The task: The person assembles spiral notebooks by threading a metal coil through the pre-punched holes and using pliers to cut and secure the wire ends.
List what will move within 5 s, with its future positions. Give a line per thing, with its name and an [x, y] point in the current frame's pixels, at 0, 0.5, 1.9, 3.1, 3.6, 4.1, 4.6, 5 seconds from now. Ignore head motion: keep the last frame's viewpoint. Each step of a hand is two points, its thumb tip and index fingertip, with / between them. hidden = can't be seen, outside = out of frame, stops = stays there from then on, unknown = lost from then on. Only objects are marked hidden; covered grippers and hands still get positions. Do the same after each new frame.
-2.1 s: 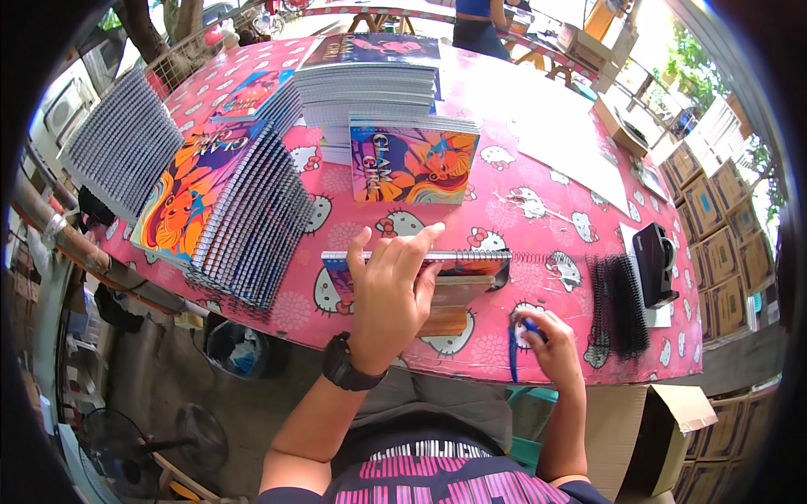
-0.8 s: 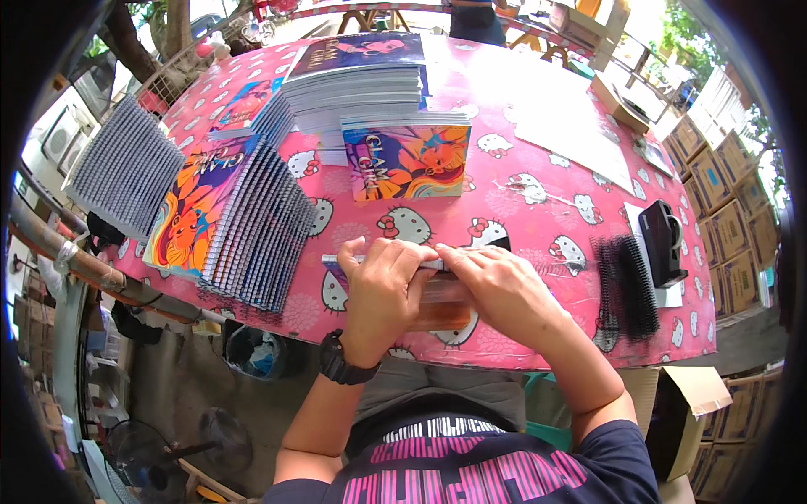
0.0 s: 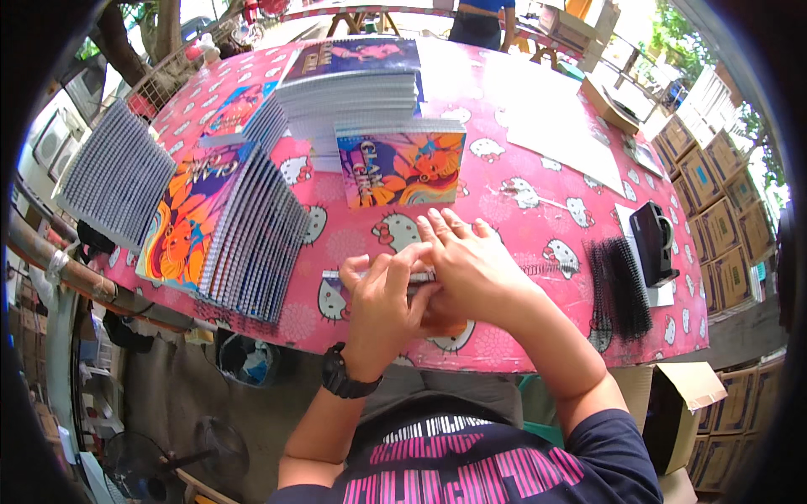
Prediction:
orange Glam Girl notebook: [420, 280] [426, 284] [437, 283] [434, 282] [423, 295] [345, 233] [201, 214] [203, 216]
curved black rubber pad: [482, 262] [478, 260] [431, 239] stops
black spiral coil: [485, 271] [488, 276] [458, 281] [439, 269] [425, 282] [352, 199] [242, 221] [241, 222]
left hand: [430, 283]/[423, 252] [428, 276]/[418, 269] [389, 273]/[346, 233] [412, 273]/[398, 247] [434, 288]/[404, 259] [258, 228]/[226, 202] [142, 262]/[137, 251] [138, 259]/[134, 244]
right hand: [428, 296]/[422, 229] [488, 282]/[498, 240] [452, 248]/[436, 243] [459, 276]/[453, 227] [441, 297]/[436, 264] [426, 236]/[449, 137] [408, 144]/[402, 132] [405, 134]/[401, 129]

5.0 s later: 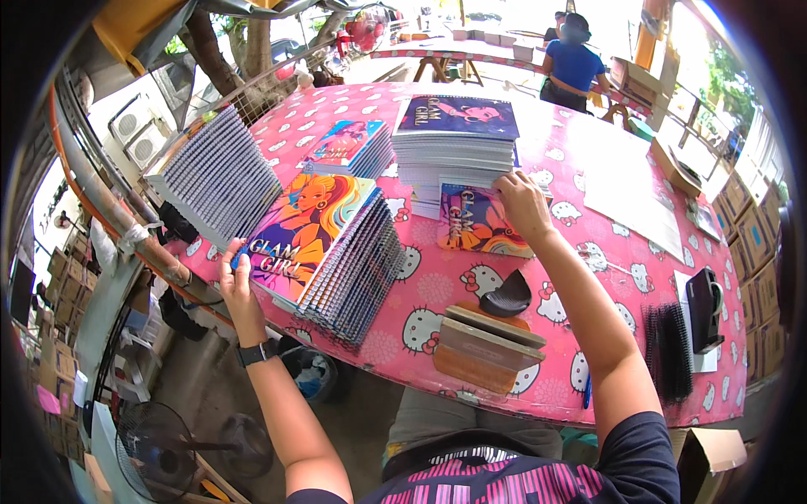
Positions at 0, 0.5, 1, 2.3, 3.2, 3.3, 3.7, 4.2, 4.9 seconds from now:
orange Glam Girl notebook: [485, 220] [521, 282] [514, 307] [502, 326] [483, 323] [483, 323] [485, 322] [482, 325] [478, 327]
black spiral coil: hidden hidden hidden [658, 326] [591, 336] [591, 336] [583, 345] [584, 350] [564, 374]
left hand: [240, 255]/[235, 241] [430, 280]/[408, 255] [449, 295]/[440, 268] [504, 342]/[455, 280] [535, 346]/[538, 339] [536, 346]/[538, 339] [534, 351]/[536, 344] [528, 359]/[531, 357] [541, 359]/[543, 347]
right hand: [501, 193]/[498, 188] [582, 276]/[607, 251] [553, 354]/[556, 343] [656, 327]/[662, 303] [565, 348]/[565, 341] [563, 350]/[564, 344] [559, 355]/[554, 342] [552, 364]/[552, 355] [558, 346]/[552, 316]

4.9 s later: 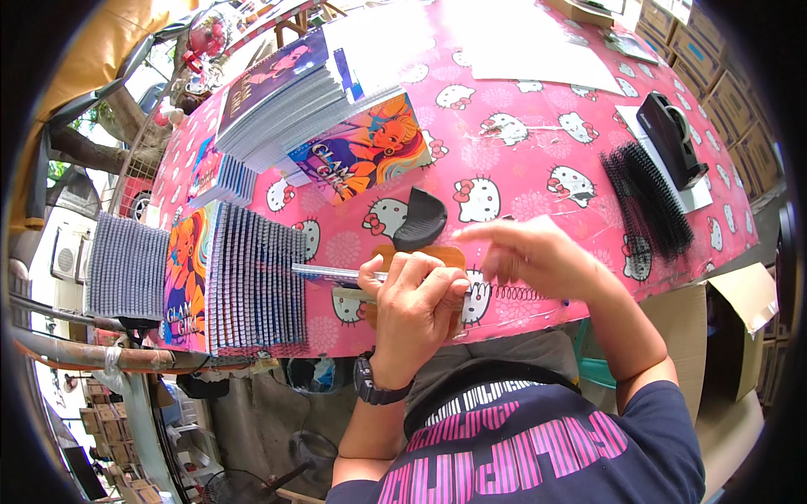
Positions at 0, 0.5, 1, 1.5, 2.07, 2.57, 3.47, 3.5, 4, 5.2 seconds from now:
curved black rubber pad: [420, 219] [421, 228] [448, 225] [477, 241] [489, 273] [454, 252] [402, 247] [407, 248] [395, 237] [365, 227]
black spiral coil: [507, 292] [517, 288] [536, 280] [507, 304] [533, 301] [513, 283] [472, 278] [476, 280] [440, 270] [412, 270]
left hand: [469, 286]/[465, 271] [474, 281]/[463, 274] [446, 275]/[453, 264] [478, 300]/[465, 276] [440, 296]/[423, 281] [446, 291]/[425, 268] [415, 285]/[355, 232] [415, 285]/[354, 232] [379, 276]/[313, 252] [347, 271]/[320, 247]
right hand: [483, 263]/[461, 229] [433, 254]/[417, 210] [453, 254]/[443, 211] [505, 232]/[466, 229] [534, 285]/[488, 268] [489, 272]/[467, 256] [428, 262]/[419, 248] [425, 262]/[419, 245] [410, 247]/[406, 230] [367, 239]/[363, 226]

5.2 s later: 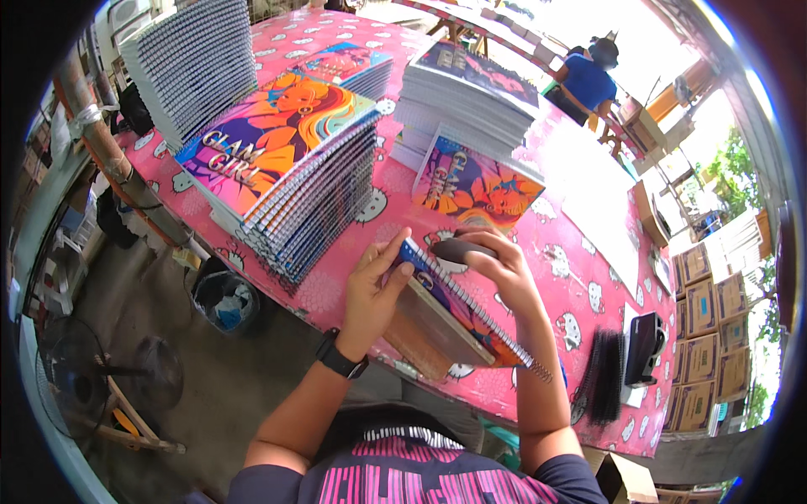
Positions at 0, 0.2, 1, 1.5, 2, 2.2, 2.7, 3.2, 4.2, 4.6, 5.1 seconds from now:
orange Glam Girl notebook: [459, 306] [457, 307] [507, 334] [506, 176] [284, 140] [273, 137] [276, 120] stops
orange Glam Girl notebook: [475, 185] [475, 185] [475, 185] [475, 185] [475, 185] [475, 185] [470, 187] [453, 155] [445, 281] [424, 296] [466, 303]
curved black rubber pad: [460, 249] [444, 252] [461, 271] stops
black spiral coil: [477, 310] [472, 309] [507, 303] [612, 237] [317, 164] [312, 158] [314, 145] stops
left hand: [412, 266]/[405, 228] [410, 268]/[404, 231] [500, 311]/[482, 282] [383, 264]/[356, 210] [184, 134]/[203, 127] [174, 137]/[201, 127] [117, 183]/[114, 173] [359, 198]/[251, 110] [394, 250]/[389, 224] [370, 232]/[377, 219] [501, 359]/[502, 293]
right hand: [468, 262]/[451, 245] [452, 271]/[441, 250] [516, 315]/[531, 283] [667, 143]/[662, 113] [370, 95]/[364, 98] [368, 85]/[352, 93] [448, 143]/[450, 132] [489, 170]/[493, 162] [489, 355]/[495, 344] [585, 356]/[596, 352] [580, 349]/[590, 349]

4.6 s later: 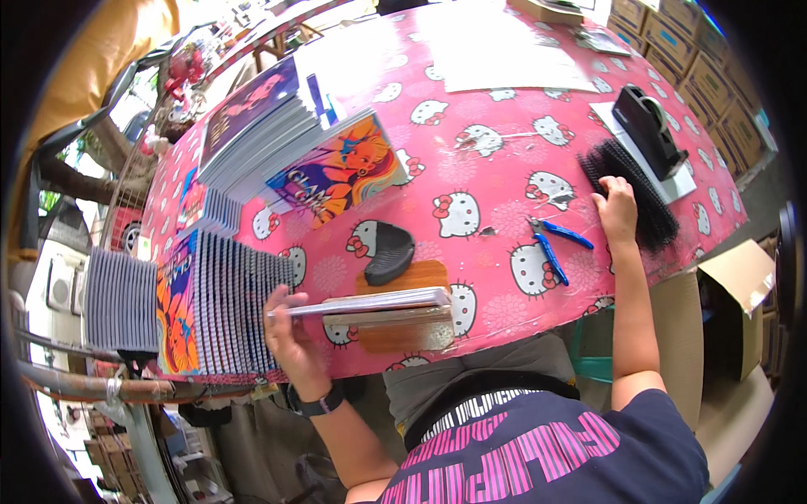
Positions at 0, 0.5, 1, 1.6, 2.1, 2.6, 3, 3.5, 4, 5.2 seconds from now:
orange Glam Girl notebook: [368, 305] [363, 307] [363, 306] [360, 308] [361, 307] [361, 310] [360, 306] [350, 311] [351, 310] [358, 314]
curved black rubber pad: [390, 253] [390, 253] [390, 253] [390, 253] [390, 253] [390, 253] [390, 253] [390, 262] [420, 255] [444, 283]
black spiral coil: hidden hidden [585, 195] [483, 286] [483, 289] [486, 303] [506, 312] [497, 309] [500, 285] [496, 304]
left hand: [279, 312]/[282, 293] [455, 312]/[386, 268] [458, 293]/[439, 275] [429, 311]/[425, 303] [429, 310]/[427, 302] [432, 313]/[424, 305] [445, 308]/[439, 296] [448, 303]/[435, 290] [448, 309]/[434, 287] [414, 323]/[366, 279]
right hand: [592, 192]/[599, 179] [582, 189]/[592, 180] [576, 182]/[579, 177] [468, 299]/[453, 285] [454, 300]/[442, 290] [461, 312]/[441, 296] [440, 259]/[427, 244] [404, 280]/[381, 248] [427, 284]/[415, 244] [443, 286]/[427, 278]

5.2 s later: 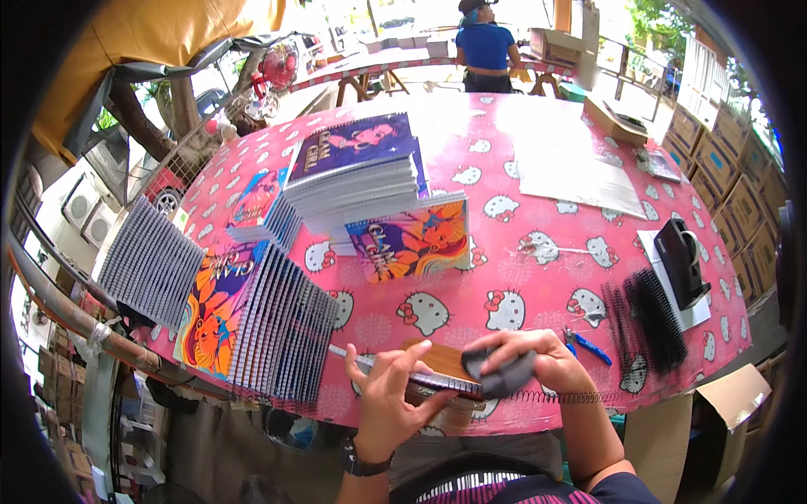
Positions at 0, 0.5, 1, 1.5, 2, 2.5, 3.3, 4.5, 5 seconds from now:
orange Glam Girl notebook: [410, 375] [404, 377] [415, 376] [437, 376] [442, 378] [441, 378] [459, 383] [278, 337] [237, 295]
curved black rubber pad: [499, 370] [462, 373] [443, 352] [440, 336] [444, 338] [410, 353] [458, 322] stops
black spiral coil: [536, 397] [517, 401] [490, 400] [473, 384] [460, 379] [446, 379] [462, 377] [255, 279] [274, 295]
left hand: [454, 397]/[429, 348] [448, 397]/[409, 337] [411, 377]/[340, 336] [410, 369]/[354, 333] [409, 369]/[358, 335] [407, 369]/[364, 336] [403, 367]/[389, 342] [210, 337]/[173, 311] [179, 332]/[184, 320]
right hand: [499, 372]/[481, 362] [470, 368]/[461, 354] [460, 356]/[450, 348] [461, 341]/[448, 338] [437, 338]/[431, 329] [424, 356]/[411, 345] [471, 348]/[463, 301] [348, 308]/[333, 183] [396, 219]/[393, 209]

